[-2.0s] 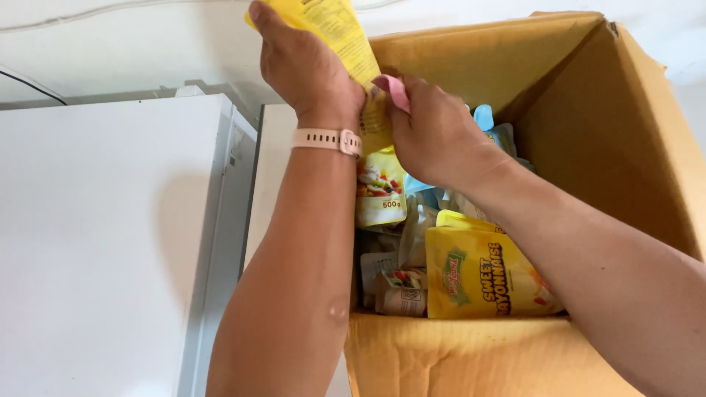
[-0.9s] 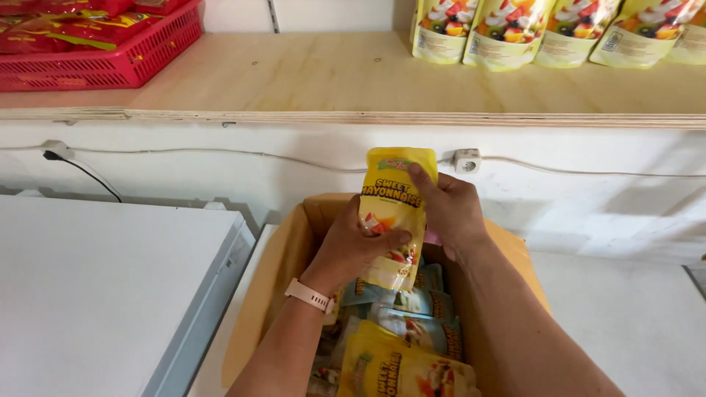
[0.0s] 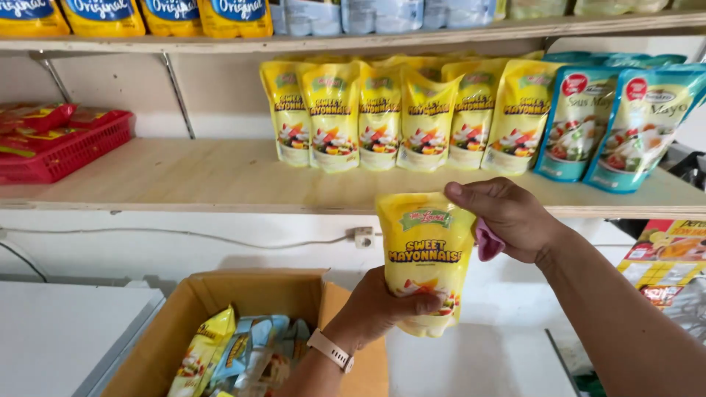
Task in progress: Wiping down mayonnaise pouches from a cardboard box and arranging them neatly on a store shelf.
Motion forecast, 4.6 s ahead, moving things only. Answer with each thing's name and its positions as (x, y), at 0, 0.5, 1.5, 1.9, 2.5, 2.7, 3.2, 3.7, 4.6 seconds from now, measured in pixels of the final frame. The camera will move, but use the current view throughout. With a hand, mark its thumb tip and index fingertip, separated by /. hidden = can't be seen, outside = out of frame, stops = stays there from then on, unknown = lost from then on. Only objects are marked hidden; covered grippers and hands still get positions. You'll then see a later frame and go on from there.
yellow sweet mayonnaise pouch: (425, 262) (551, 146) (557, 129) (561, 127) (558, 122) (552, 120) (552, 120) hidden hidden
yellow sweet mayonnaise pouch: (203, 355) (203, 355) (203, 355) (203, 355) (203, 355) (203, 355) (203, 355) (232, 309) (200, 301)
pink cleaning cloth: (488, 239) (651, 118) (604, 173) (604, 174) (607, 172) (641, 187) (408, 300) (316, 331) (279, 329)
left hand: (441, 307)/(440, 282) (585, 186)/(572, 163) (565, 177)/(547, 149) (560, 171)/(541, 151) (564, 169)/(542, 145) (553, 155)/(534, 134) (407, 256)/(389, 276) (282, 318)/(283, 317) (275, 273)/(271, 282)
right hand: (451, 191)/(445, 213) (608, 59)/(596, 86) (576, 174)/(572, 178) (580, 170)/(590, 164) (590, 170)/(605, 157) (617, 175)/(616, 170) (408, 270)/(405, 282) (289, 305)/(297, 313) (263, 314)/(271, 296)

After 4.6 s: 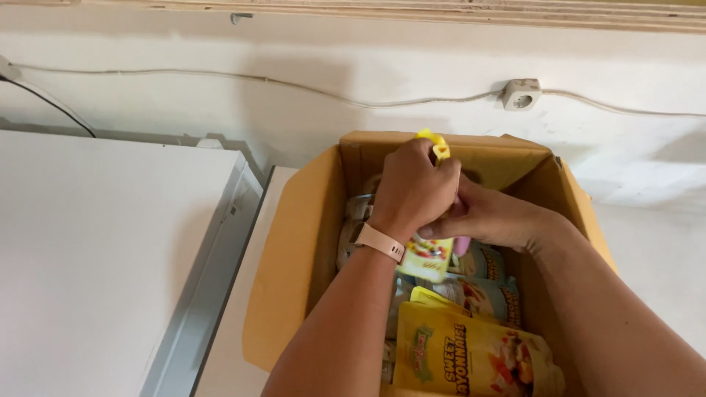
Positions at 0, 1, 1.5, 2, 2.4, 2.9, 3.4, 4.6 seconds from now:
yellow sweet mayonnaise pouch: (430, 215) (451, 203) (425, 235) (403, 249) (390, 249) (380, 258) (418, 252) (405, 193)
pink cleaning cloth: (461, 240) (478, 144) (539, 128) (516, 120) (454, 134) (439, 152) (609, 95) (536, 119)
left hand: (456, 160)/(437, 172) (483, 174)/(486, 161) (480, 144)/(490, 161) (475, 133)/(498, 168) (448, 126)/(478, 144) (425, 119)/(467, 129) (532, 135)/(545, 152) (480, 126)/(484, 140)
right hand: (438, 219)/(428, 192) (459, 127)/(465, 92) (519, 104)/(507, 102) (512, 102)/(499, 90) (451, 121)/(448, 100) (426, 139)/(405, 114) (604, 89)/(580, 112) (522, 94)/(505, 119)

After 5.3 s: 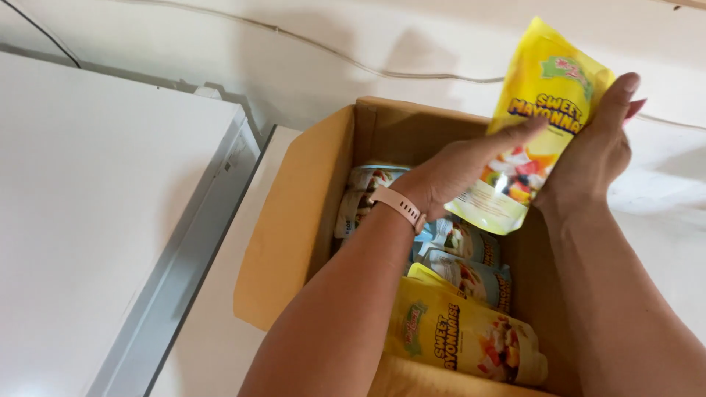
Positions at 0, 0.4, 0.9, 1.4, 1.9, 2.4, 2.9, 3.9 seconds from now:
yellow sweet mayonnaise pouch: (532, 130) (487, 129) (507, 143) (446, 105) (510, 116) (494, 124) (523, 180) (514, 128)
pink cleaning cloth: (634, 108) (517, 63) (477, 118) (483, 125) (498, 123) (513, 122) (546, 102) (577, 112)
left hand: (529, 121)/(553, 135) (469, 97)/(492, 117) (493, 84)/(507, 92) (425, 60)/(467, 65) (502, 65)/(497, 84) (478, 63)/(499, 76) (530, 104)/(558, 129) (514, 95)/(515, 77)
right hand: (627, 85)/(572, 103) (519, 112)/(496, 84) (498, 136)/(493, 102) (506, 134)/(489, 107) (546, 119)/(503, 100) (528, 131)/(508, 99) (558, 110)/(555, 67) (587, 126)/(560, 110)

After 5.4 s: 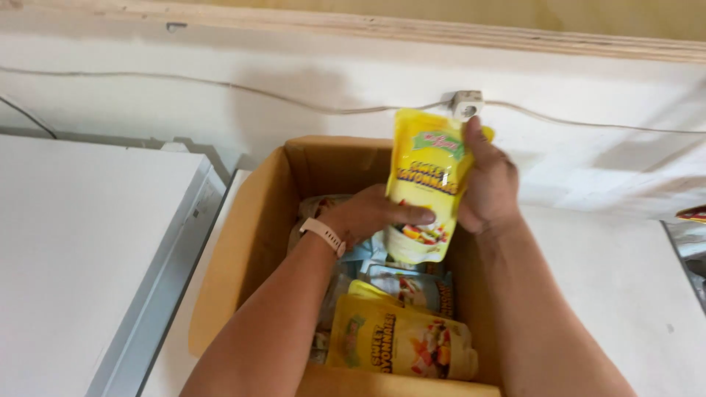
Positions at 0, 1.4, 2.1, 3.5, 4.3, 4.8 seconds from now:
yellow sweet mayonnaise pouch: (428, 187) outside outside outside outside outside
left hand: (429, 219)/(437, 206) outside outside outside outside outside
right hand: (478, 121)/(438, 126) outside outside outside outside outside

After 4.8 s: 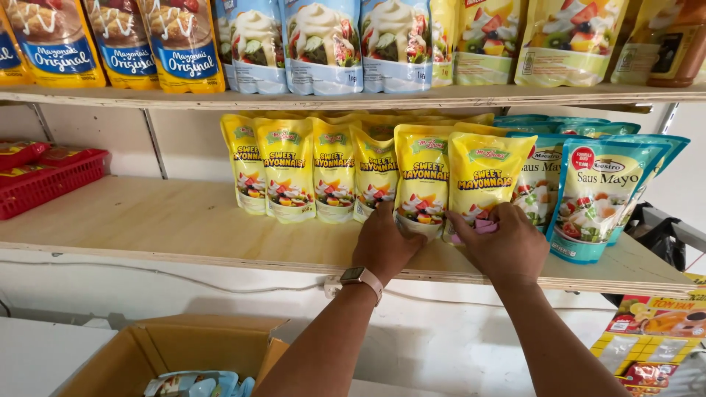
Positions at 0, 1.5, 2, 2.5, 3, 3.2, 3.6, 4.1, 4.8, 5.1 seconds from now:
yellow sweet mayonnaise pouch: hidden outside (160, 393) (177, 329) (159, 370) (148, 345) (141, 342) (117, 328) (156, 321) (106, 299)
pink cleaning cloth: (479, 227) outside (210, 337) (189, 309) (220, 301) (177, 296) (208, 281) (160, 277) (179, 293) (126, 313)
left hand: (425, 239)/(396, 201) (221, 393)/(232, 371) (218, 311)/(238, 324) (208, 337)/(226, 326) (208, 330)/(227, 341) (194, 295)/(223, 309) (185, 292)/(219, 296) (156, 280)/(194, 273) (191, 295)/(221, 294) (152, 276)/(184, 284)
right hand: (450, 219)/(492, 225) outside (194, 341)/(199, 355) (186, 307)/(195, 293) (223, 294)/(228, 286) (171, 295)/(182, 271) (206, 286)/(220, 272) (154, 312)/(158, 281) (185, 298)/(176, 287) (139, 317)/(121, 303)

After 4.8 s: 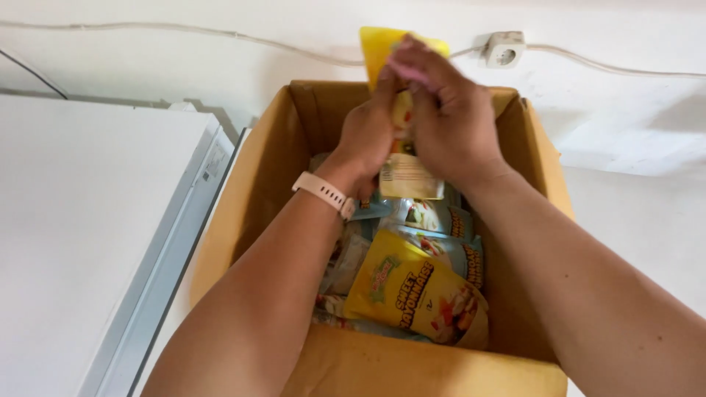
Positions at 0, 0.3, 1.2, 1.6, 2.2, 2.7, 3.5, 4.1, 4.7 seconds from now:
yellow sweet mayonnaise pouch: (405, 114) (372, 52) (418, 104) (412, 99) (421, 157) (435, 173) (399, 114) (406, 143) (423, 101)
pink cleaning cloth: (408, 68) (375, 93) (398, 108) (380, 50) (406, 140) (406, 164) (465, 63) (390, 94) (486, 46)
left hand: (400, 79)/(409, 87) (336, 39)/(387, 58) (403, 77)/(428, 84) (386, 63)/(421, 84) (404, 93)/(403, 132) (401, 138)/(401, 164) (411, 100)/(422, 99) (407, 102)/(423, 107) (395, 53)/(425, 55)
right hand: (419, 78)/(402, 57) (395, 102)/(370, 70) (400, 104)/(410, 79) (405, 101)/(399, 72) (385, 166)/(414, 134) (415, 191)/(421, 163) (461, 81)/(460, 66) (418, 101)/(396, 86) (493, 43)/(488, 21)

